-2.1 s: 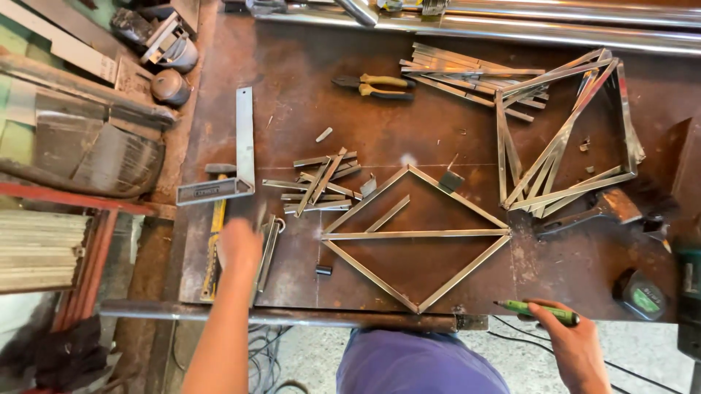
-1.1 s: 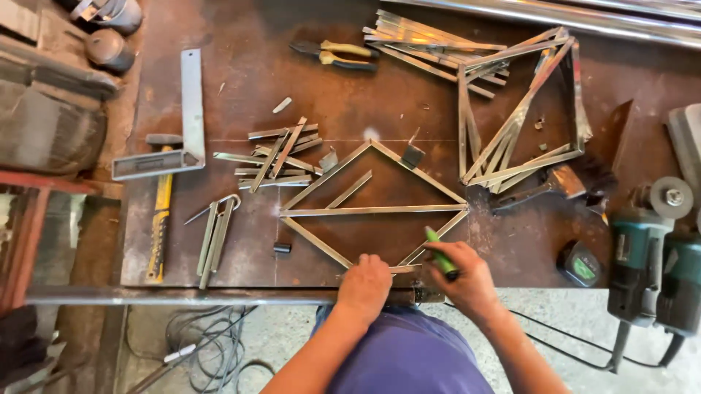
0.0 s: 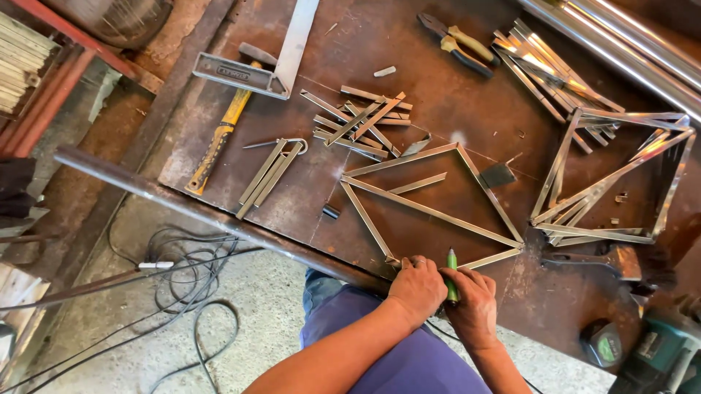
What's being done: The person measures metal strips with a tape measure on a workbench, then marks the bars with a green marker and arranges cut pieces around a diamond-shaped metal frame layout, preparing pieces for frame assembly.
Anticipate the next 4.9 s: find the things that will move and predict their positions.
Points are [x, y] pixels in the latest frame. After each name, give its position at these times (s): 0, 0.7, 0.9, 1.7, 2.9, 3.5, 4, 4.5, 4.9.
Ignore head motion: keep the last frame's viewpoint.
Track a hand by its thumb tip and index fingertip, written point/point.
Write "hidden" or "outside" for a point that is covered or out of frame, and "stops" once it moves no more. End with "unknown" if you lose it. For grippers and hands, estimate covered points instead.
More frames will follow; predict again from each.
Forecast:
green marker: [451, 275] [461, 273] [472, 253] [406, 246] [476, 290] [485, 292] [517, 301] [510, 294] [513, 289]
short metal strip: [422, 271] [420, 271] [422, 272] hidden [417, 271] [420, 269] [349, 156] [333, 168] [333, 168]
short metal strip: [278, 175] [278, 175] [278, 175] [278, 175] [278, 175] [278, 175] [285, 176] [291, 177] [400, 254]
left hand: [432, 280]/[428, 270] [432, 281]/[426, 273] [438, 287]/[428, 280] [437, 289]/[432, 282] [417, 273]/[414, 270] [420, 272]/[417, 270] [320, 161]/[321, 160] [280, 192]/[281, 194] [397, 263]/[397, 261]
right hand: [444, 295]/[443, 271] [452, 300]/[452, 268] [466, 256]/[464, 240] [402, 250]/[407, 255] [465, 292]/[471, 282] [481, 294]/[482, 286] [514, 302]/[509, 294] [506, 294]/[501, 288] [489, 300]/[503, 277]

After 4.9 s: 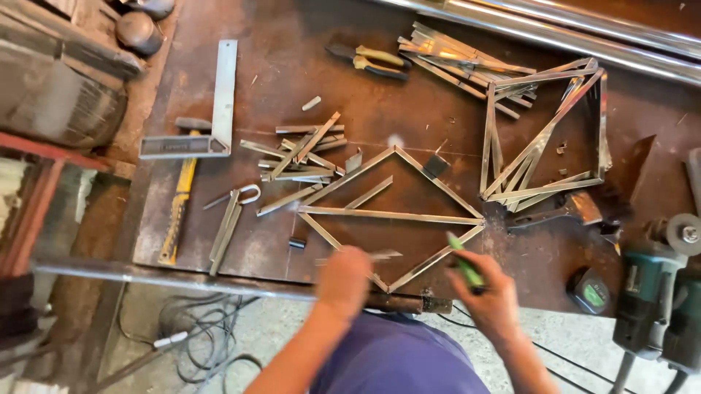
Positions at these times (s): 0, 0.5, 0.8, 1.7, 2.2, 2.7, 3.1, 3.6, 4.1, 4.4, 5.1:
green marker: [466, 264] [414, 269] [412, 268] [429, 245] [365, 250] [366, 249] [453, 274] [444, 283] [442, 284] [474, 281] [485, 282]
short metal strip: [361, 258] [389, 269] [389, 269] [395, 274] [393, 274] [391, 274] [389, 275] [379, 276] [379, 276] [370, 264] [288, 188]
left hand: [362, 267]/[364, 265] [403, 276]/[398, 265] [402, 276]/[396, 265] [414, 283]/[397, 274] [408, 282]/[408, 282] [409, 279]/[404, 281] [393, 279]/[388, 275] [383, 275]/[381, 272] [386, 275]/[383, 268] [372, 266]/[373, 261] [223, 234]/[220, 236]
right hand: [447, 279]/[454, 254] [413, 294]/[406, 264] [413, 291]/[404, 264] [421, 249]/[421, 234] [356, 253]/[358, 251] [359, 254]/[363, 249] [448, 277]/[447, 266] [441, 286]/[440, 278] [437, 286]/[438, 277] [470, 282]/[467, 273] [482, 280]/[477, 275]

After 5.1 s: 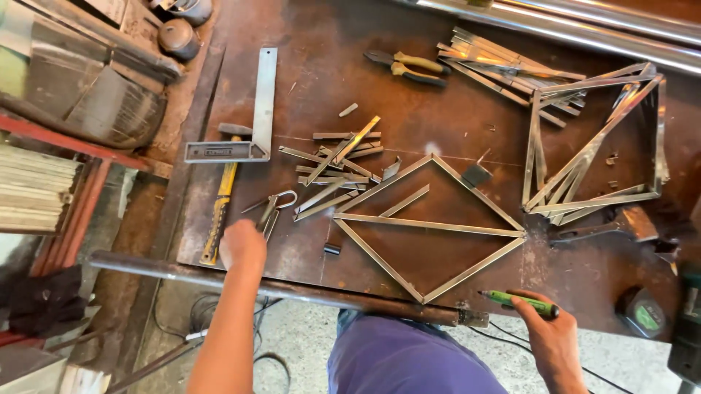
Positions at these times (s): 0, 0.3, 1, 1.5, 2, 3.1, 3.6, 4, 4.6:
green marker: [520, 303] [518, 297] [458, 285] [438, 286] [431, 286] [377, 272] [381, 270] [476, 286] [467, 296]
short metal strip: [263, 221] [258, 219] [414, 289] [404, 285] [404, 285] hidden hidden [408, 290] [397, 291]
left hand: [255, 235]/[252, 237] [258, 234]/[246, 237] [416, 291]/[413, 288] [427, 294]/[420, 282] [420, 290]/[414, 283] [431, 299]/[427, 286] [431, 300]/[427, 284] [413, 294]/[408, 292] [404, 292]/[402, 290]
right hand: [517, 301]/[511, 296] [514, 295]/[510, 285] [451, 306]/[448, 279] [436, 308]/[427, 282] [433, 305]/[420, 282] [375, 277]/[374, 280] [378, 277]/[380, 270] [467, 289]/[469, 281] [461, 301]/[462, 292]

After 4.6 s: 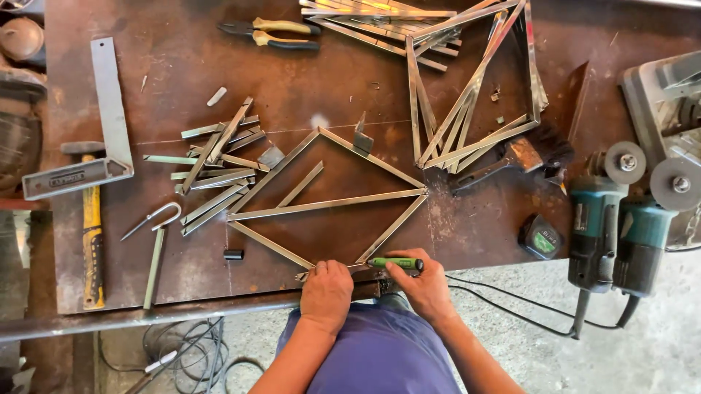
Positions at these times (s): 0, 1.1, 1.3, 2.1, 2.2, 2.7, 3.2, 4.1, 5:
green marker: [394, 263] [446, 255] [451, 256] [405, 247] [387, 256] [371, 257] [364, 261] [365, 240] [303, 263]
short metal strip: [334, 271] [217, 172] stops
short metal strip: [154, 268] [154, 268] [154, 268] [338, 276] [335, 276] [333, 271] [331, 272] [341, 273] [340, 270]
left hand: [337, 273]/[336, 271] [199, 194]/[196, 196] [164, 239]/[167, 240] [347, 271]/[347, 275] [352, 270]/[350, 271] [362, 268]/[355, 260] [360, 268]/[354, 260] [360, 273]/[356, 271] [370, 272]/[361, 261]
right hand: [389, 269]/[389, 259] [442, 256]/[438, 251] [446, 255]/[444, 250] [398, 260]/[388, 241] [381, 279]/[372, 251] [374, 285]/[359, 258] [366, 285]/[352, 262] [362, 245]/[358, 229] [300, 268]/[309, 265]

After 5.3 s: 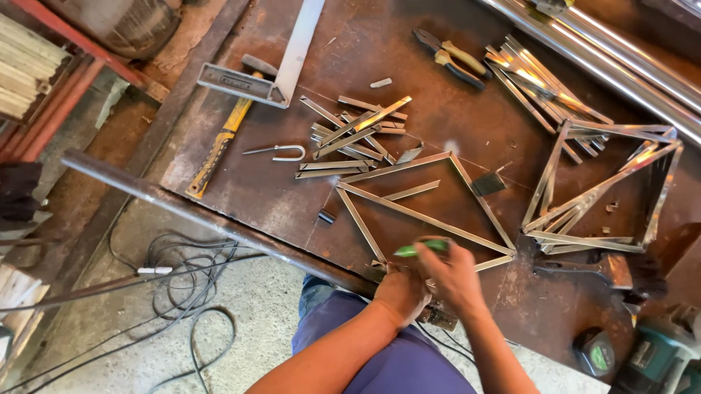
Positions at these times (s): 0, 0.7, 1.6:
green marker: [422, 248] [470, 268] [467, 296]
left hand: [419, 289]/[411, 288] [409, 282]/[405, 279] [403, 280]/[403, 277]
right hand: [421, 250]/[417, 243] [466, 271]/[465, 263] [464, 300]/[464, 291]

